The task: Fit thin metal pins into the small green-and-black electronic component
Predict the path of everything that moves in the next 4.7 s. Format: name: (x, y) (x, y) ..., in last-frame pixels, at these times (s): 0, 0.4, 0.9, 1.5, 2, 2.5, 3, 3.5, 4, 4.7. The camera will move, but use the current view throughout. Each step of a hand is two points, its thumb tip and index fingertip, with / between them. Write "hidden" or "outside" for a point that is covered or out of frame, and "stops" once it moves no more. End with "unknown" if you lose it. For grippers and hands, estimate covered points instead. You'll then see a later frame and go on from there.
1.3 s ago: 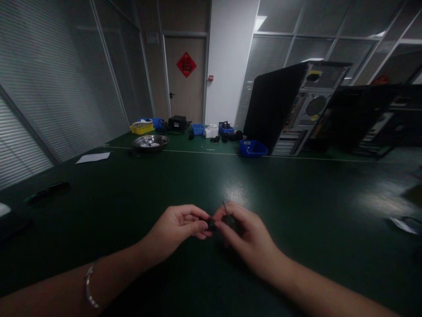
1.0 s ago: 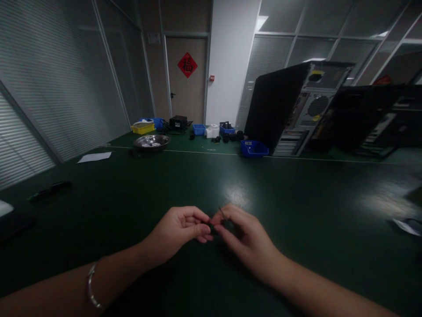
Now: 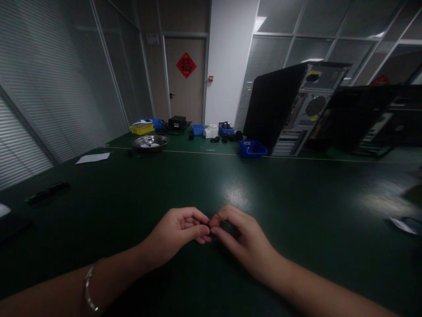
small green-and-black electronic component: hidden hidden hidden (207, 227) (208, 225) (208, 226) (208, 234) (208, 230) (200, 212) (202, 215)
left hand: (211, 230)/(213, 226) (211, 232)/(213, 225) (213, 233)/(214, 225) (212, 231)/(213, 223) (210, 225)/(208, 220) (210, 230)/(209, 221) (210, 238)/(210, 230) (209, 230)/(207, 224) (207, 217)/(201, 208) (207, 220)/(206, 210)
right hand: (215, 229)/(212, 230) (214, 228)/(212, 232) (212, 230)/(210, 229) (213, 228)/(212, 228) (216, 226)/(213, 227) (217, 229)/(213, 223) (213, 238)/(207, 227) (212, 235)/(208, 228) (219, 219)/(210, 217) (217, 224)/(213, 231)

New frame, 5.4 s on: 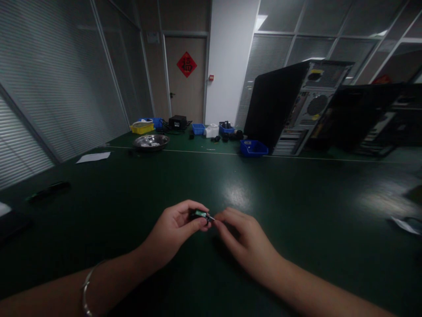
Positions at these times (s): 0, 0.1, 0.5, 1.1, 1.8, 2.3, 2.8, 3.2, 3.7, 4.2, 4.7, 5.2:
left hand: (210, 221)/(209, 212) (210, 221)/(209, 213) (209, 219)/(208, 213) (209, 220)/(208, 211) (210, 222)/(209, 213) (207, 222)/(207, 212) (208, 219)/(207, 209) (212, 230)/(214, 214) (208, 222)/(205, 213) (207, 217)/(204, 211) (205, 214)/(199, 208) (206, 218)/(205, 208)

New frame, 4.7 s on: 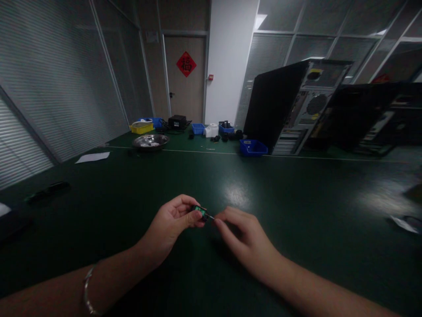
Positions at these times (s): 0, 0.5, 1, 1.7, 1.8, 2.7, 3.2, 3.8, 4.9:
left hand: (204, 212)/(198, 207) (205, 216)/(204, 206) (204, 214)/(204, 209) (204, 211)/(204, 198) (202, 207)/(197, 189) (203, 212)/(208, 207) stops

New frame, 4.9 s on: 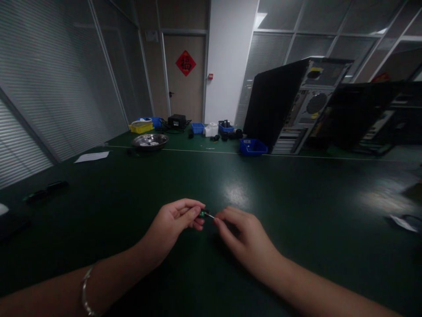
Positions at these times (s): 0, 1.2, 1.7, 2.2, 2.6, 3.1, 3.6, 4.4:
left hand: (202, 209)/(205, 207) (204, 211)/(206, 209) (205, 211)/(206, 209) (207, 214)/(211, 209) (208, 224)/(212, 208) (210, 228)/(212, 211) (203, 212)/(202, 207) (203, 210)/(200, 206)

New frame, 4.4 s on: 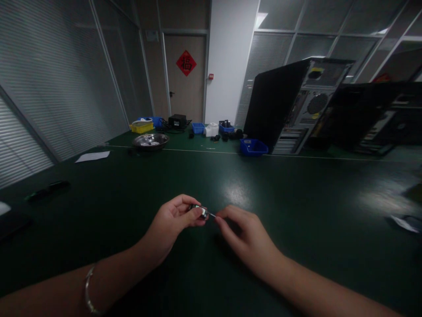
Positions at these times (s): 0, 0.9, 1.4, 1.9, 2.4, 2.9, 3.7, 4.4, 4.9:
small screwdriver with dark green handle: (223, 220) (222, 222) (221, 221) (222, 219) (221, 223) (221, 223) (220, 211) (248, 191) (230, 188)
left hand: (203, 209)/(201, 206) (201, 204)/(195, 196) (203, 209)/(200, 197) (203, 212)/(212, 207) (201, 209)/(211, 219) (202, 209)/(210, 218) (195, 195)/(206, 208) (233, 247)/(234, 235) (216, 233)/(220, 215)
right hand: (218, 221)/(215, 227) (217, 223)/(213, 230) (217, 222)/(212, 228) (219, 220)/(214, 226) (216, 225)/(211, 230) (217, 224)/(212, 231) (214, 211)/(210, 221) (240, 187)/(235, 199) (226, 186)/(223, 195)

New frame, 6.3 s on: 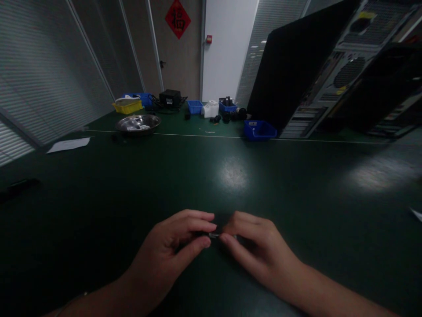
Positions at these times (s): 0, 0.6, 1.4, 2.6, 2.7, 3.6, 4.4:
small green-and-black electronic component: hidden hidden (238, 261) (228, 242) (224, 249) (222, 253) (219, 257)
small screwdriver with dark green handle: (228, 237) (242, 224) (245, 235) (247, 258) (245, 268) (235, 278) (243, 270)
small black plastic housing: (214, 228) (218, 271) (216, 258) (214, 244) (215, 251) (212, 250) (212, 254)
left hand: (208, 239)/(216, 231) (219, 258)/(224, 262) (221, 267)/(229, 244) (214, 264)/(220, 231) (218, 273)/(223, 237) (219, 270)/(225, 237) (212, 266)/(223, 251)
right hand: (225, 238)/(222, 249) (238, 222)/(234, 234) (251, 257)/(241, 248) (237, 258)/(250, 253) (234, 268)/(246, 261) (230, 276)/(228, 274) (230, 277)/(234, 274)

